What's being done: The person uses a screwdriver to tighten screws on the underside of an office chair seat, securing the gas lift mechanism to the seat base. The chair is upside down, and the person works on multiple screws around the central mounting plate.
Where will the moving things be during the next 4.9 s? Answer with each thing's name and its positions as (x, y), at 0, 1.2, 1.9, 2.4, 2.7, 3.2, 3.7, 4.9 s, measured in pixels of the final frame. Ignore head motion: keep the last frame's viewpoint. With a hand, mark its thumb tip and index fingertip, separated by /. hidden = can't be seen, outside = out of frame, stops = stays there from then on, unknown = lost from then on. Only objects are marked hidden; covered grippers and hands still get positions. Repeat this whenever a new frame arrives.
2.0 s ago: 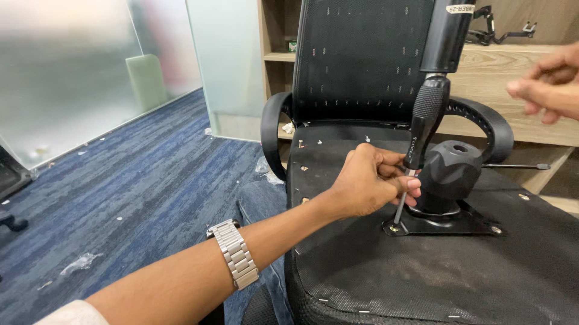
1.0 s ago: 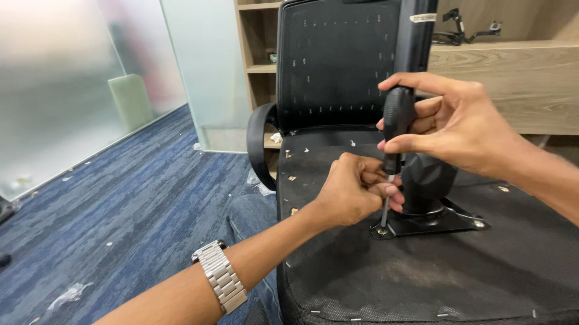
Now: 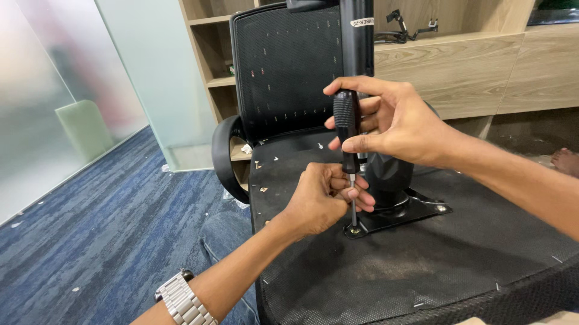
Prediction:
left hand: (356, 191)/(362, 188) (367, 187)/(366, 184) (356, 195)/(366, 193) (363, 200)/(370, 200) (358, 205)/(371, 205) (357, 206)/(369, 205) (353, 209)/(368, 207) (352, 215)/(368, 208)
right hand: (345, 148)/(324, 92) (356, 161)/(340, 91) (343, 170)/(338, 89) (348, 155)/(341, 82) (344, 159)/(342, 85) (348, 149)/(342, 84) (349, 149)/(340, 83) (346, 153)/(340, 84)

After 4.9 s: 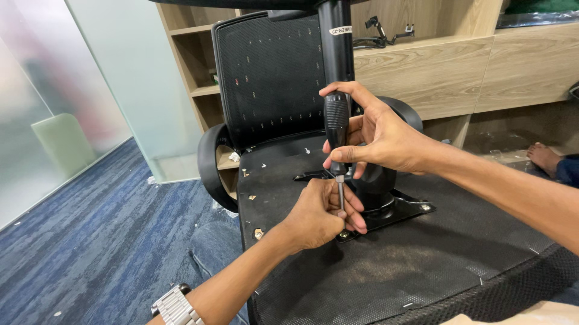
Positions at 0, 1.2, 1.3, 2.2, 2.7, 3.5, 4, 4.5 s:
left hand: (341, 217)/(356, 209) (352, 192)/(361, 195) (353, 191)/(360, 196) (354, 196)/(361, 201) (353, 200)/(360, 204) (352, 206)/(360, 207) (349, 213)/(359, 210) (352, 211)/(361, 209)
right hand: (331, 157)/(323, 90) (336, 166)/(323, 91) (333, 168)/(323, 92) (340, 164)/(326, 88) (338, 165)/(326, 92) (338, 167)/(326, 92) (333, 170)/(325, 93) (333, 169)/(325, 90)

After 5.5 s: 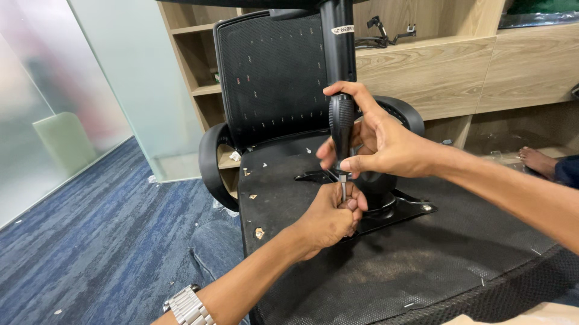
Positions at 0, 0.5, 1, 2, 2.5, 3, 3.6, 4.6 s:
left hand: (354, 210)/(362, 209) (353, 215)/(361, 213) (354, 213)/(362, 211) (354, 217)/(360, 215) (357, 210)/(361, 213) (355, 215)/(361, 216) (350, 191)/(347, 179) (346, 197)/(353, 196)

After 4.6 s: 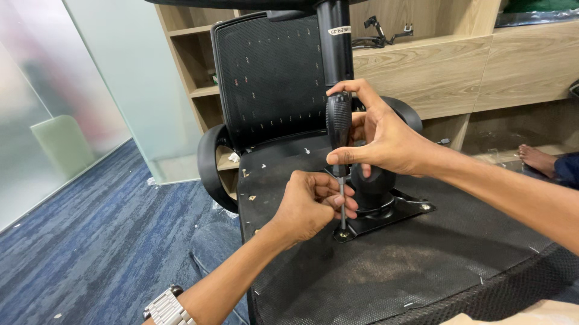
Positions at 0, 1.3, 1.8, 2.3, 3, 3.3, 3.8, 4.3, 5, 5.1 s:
left hand: (343, 198)/(350, 197) (338, 212)/(349, 206) (335, 215)/(350, 206) (337, 217)/(350, 208) (354, 208)/(350, 201) (352, 205)/(351, 197) (349, 205)/(348, 197) (351, 205)/(349, 200) (352, 211)/(344, 205) (352, 212)/(341, 207)
right hand: (331, 160)/(329, 92) (336, 162)/(322, 139) (340, 146)/(326, 129) (341, 173)/(325, 143) (340, 158)/(324, 139) (341, 152)/(325, 133) (340, 151)/(326, 134) (341, 152)/(327, 135) (339, 155)/(319, 123) (340, 154)/(318, 119)

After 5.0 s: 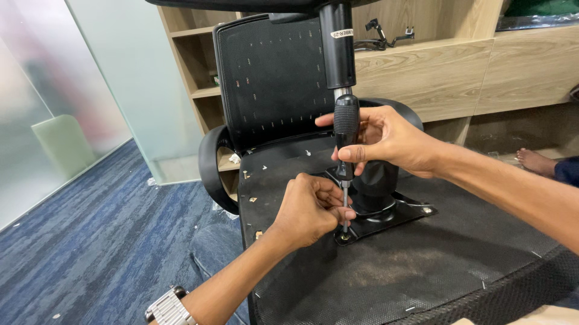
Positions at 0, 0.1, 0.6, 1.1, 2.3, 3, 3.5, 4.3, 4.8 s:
black-handled screwdriver: (346, 154) (345, 155) (344, 155) (345, 154) (358, 155) (356, 154) stops
left hand: (354, 213)/(347, 207) (354, 214)/(343, 209) (357, 213)/(341, 209) (348, 240)/(342, 225) (342, 241)/(340, 233) stops
right hand: (342, 157)/(322, 124) (343, 156)/(321, 120) (340, 136)/(333, 93) (347, 135)/(333, 95) (367, 100)/(354, 99) (371, 95)/(347, 97) (358, 107)/(341, 90) (367, 104)/(348, 90) (361, 109)/(343, 94)

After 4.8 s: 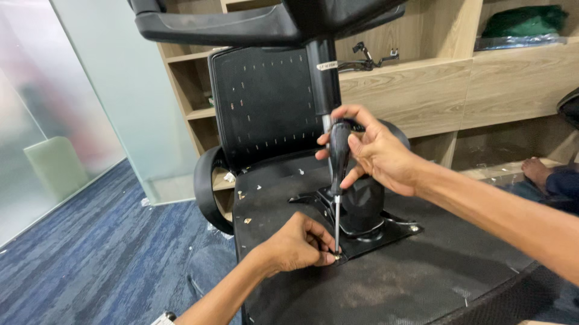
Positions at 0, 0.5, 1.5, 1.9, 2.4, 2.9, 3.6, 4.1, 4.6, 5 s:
left hand: (333, 261)/(332, 254) (333, 261)/(332, 254) (334, 265)/(340, 254) (342, 258)/(336, 255) (344, 259)/(338, 253) (345, 262)/(341, 254) (345, 260)/(335, 258) (337, 265)/(332, 257) (336, 265)/(336, 254) (341, 260)/(337, 254)
right hand: (344, 136)/(327, 121) (345, 134)/(326, 121) (344, 132)/(330, 123) (347, 131)/(329, 120) (345, 135)/(329, 118) (346, 134)/(331, 119) (346, 132)/(336, 120) (346, 133)/(341, 117) (348, 133)/(330, 117) (340, 143)/(329, 119)

